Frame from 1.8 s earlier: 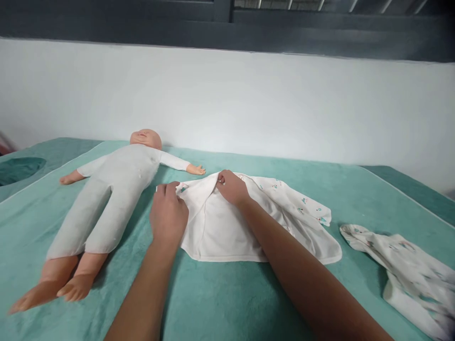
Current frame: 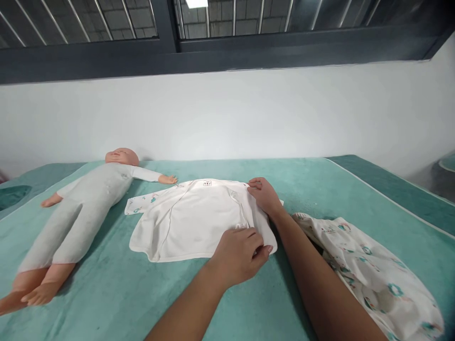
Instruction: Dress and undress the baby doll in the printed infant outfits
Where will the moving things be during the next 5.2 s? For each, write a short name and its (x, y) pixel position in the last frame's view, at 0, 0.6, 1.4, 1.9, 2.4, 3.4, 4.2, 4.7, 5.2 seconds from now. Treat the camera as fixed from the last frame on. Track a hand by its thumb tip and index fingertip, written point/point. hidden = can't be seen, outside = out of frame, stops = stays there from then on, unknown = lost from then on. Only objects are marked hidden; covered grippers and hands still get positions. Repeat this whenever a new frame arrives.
baby doll: (91, 194) (91, 194) (91, 194) (91, 194) (91, 194) (91, 194) (94, 190) (90, 185) (190, 198)
printed infant shirt: (203, 220) (203, 219) (201, 220) (202, 220) (203, 219) (203, 217) (179, 218) stops
left hand: (270, 248)/(257, 256) (263, 241)/(250, 255) (261, 239)/(247, 252) (264, 242)/(258, 252) (265, 249)/(248, 260) (259, 239)/(259, 253) (53, 191)/(74, 197) (50, 188)/(77, 187) (166, 213)/(173, 203)
right hand: (249, 189)/(250, 183) (265, 194)/(269, 199) (274, 189)/(277, 192) (254, 190)/(249, 183) (251, 186)/(248, 181) (225, 202)/(224, 190) (106, 160)/(121, 163) (96, 152)/(104, 162) (178, 153)/(182, 156)

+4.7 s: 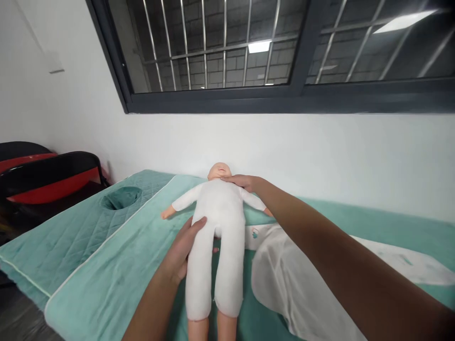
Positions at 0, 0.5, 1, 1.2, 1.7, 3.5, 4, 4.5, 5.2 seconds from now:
baby doll: (218, 214) (399, 293) (404, 302) (401, 309) (393, 305) hidden (370, 289) (373, 290) (375, 293)
printed infant shirt: (302, 279) (302, 279) (302, 279) (302, 279) (312, 296) (323, 282) (394, 309) (355, 266) (347, 282)
left hand: (208, 218)/(212, 216) (409, 326)/(358, 285) (360, 286)/(359, 293) (336, 273)/(342, 276) (289, 252)/(286, 243) (347, 232)/(336, 236) (423, 263)/(417, 264) outside/(418, 313) outside
right hand: (222, 180)/(218, 188) (352, 214)/(330, 208) (360, 227)/(351, 212) (317, 241)/(309, 227) (314, 246)/(301, 237) unknown

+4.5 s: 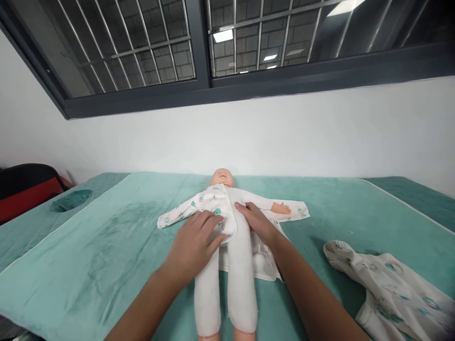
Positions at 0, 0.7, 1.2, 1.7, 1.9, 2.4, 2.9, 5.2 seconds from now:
baby doll: (233, 223) (232, 224) (220, 199) (223, 234) (220, 234) (221, 206) (229, 226) hidden
printed infant shirt: (215, 208) (214, 220) (255, 245) (257, 240) (258, 238) (265, 232) (261, 231) hidden
printed infant pants: (395, 292) (395, 292) (395, 292) (395, 292) (395, 292) (395, 292) (395, 292) (258, 303)
left hand: (223, 234)/(225, 223) (206, 253)/(209, 257) (256, 196)/(261, 191) (246, 198)/(252, 196) (243, 200)/(249, 200) (248, 196)/(252, 190) (255, 197)/(259, 191) (256, 283)/(254, 272)
right hand: (238, 205)/(237, 208) (238, 204)/(237, 208) (240, 214)/(233, 209) unknown

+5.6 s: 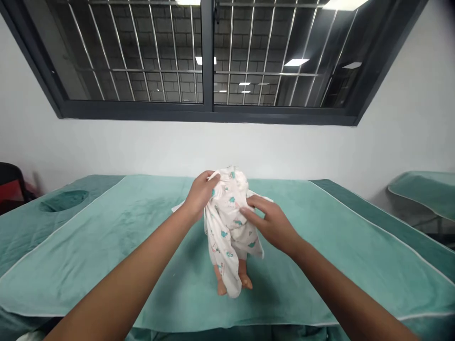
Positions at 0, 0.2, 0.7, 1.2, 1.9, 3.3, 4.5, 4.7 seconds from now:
baby doll: (243, 275) (243, 275) (243, 275) (243, 275) (243, 275) (243, 275) (230, 213) (228, 204)
printed infant pants: (230, 220) (220, 206) (220, 223) (231, 241) (221, 235) (230, 267) (235, 256) (229, 249)
left hand: (222, 176)/(221, 178) (202, 173)/(198, 164) (235, 192)/(230, 188) (216, 171)/(203, 177) (230, 178)/(234, 185) (236, 225)/(236, 218) (229, 226)/(236, 222) (230, 216)/(237, 210)
right hand: (243, 209)/(240, 212) (245, 183)/(236, 173) (234, 185)/(235, 192) (254, 196)/(248, 201) (235, 217)/(224, 213) (237, 257)/(223, 249) unknown

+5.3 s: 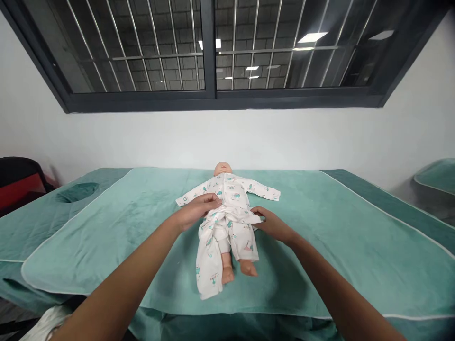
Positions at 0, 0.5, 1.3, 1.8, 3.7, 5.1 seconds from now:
printed infant pants: (226, 237) (229, 235) (222, 233) (225, 236) (220, 268) (216, 253)
left hand: (223, 201)/(218, 207) (232, 202)/(230, 210) (220, 196)/(222, 194) (219, 201)/(221, 197) (208, 245)/(207, 244) (202, 240)/(203, 237)
right hand: (252, 221)/(251, 214) (235, 202)/(234, 203) (222, 217)/(216, 212) (225, 219)/(217, 215) (220, 253)/(220, 246) (220, 239)/(225, 237)

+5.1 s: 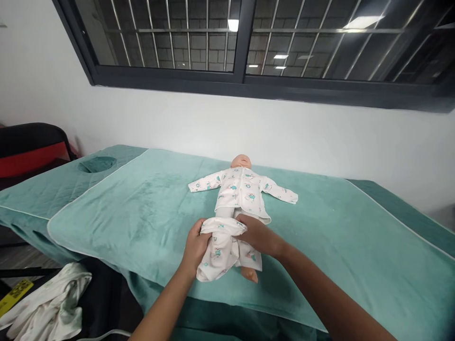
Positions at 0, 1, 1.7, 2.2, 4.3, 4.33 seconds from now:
printed infant shirt: (241, 191) (241, 191) (239, 185) (260, 193) (264, 179) (264, 179)
printed infant pants: (226, 246) (229, 232) (236, 237) (236, 237) (239, 213) (239, 213)
left hand: (214, 231)/(215, 228) (215, 201)/(215, 204) (230, 208)/(232, 198) (192, 194)/(195, 195) (228, 190)/(228, 190) (228, 192)/(228, 190)
right hand: (233, 234)/(237, 232) (231, 219)/(230, 213) (244, 205)/(249, 202) (303, 208)/(306, 211) (261, 190)/(261, 197) (261, 192)/(261, 197)

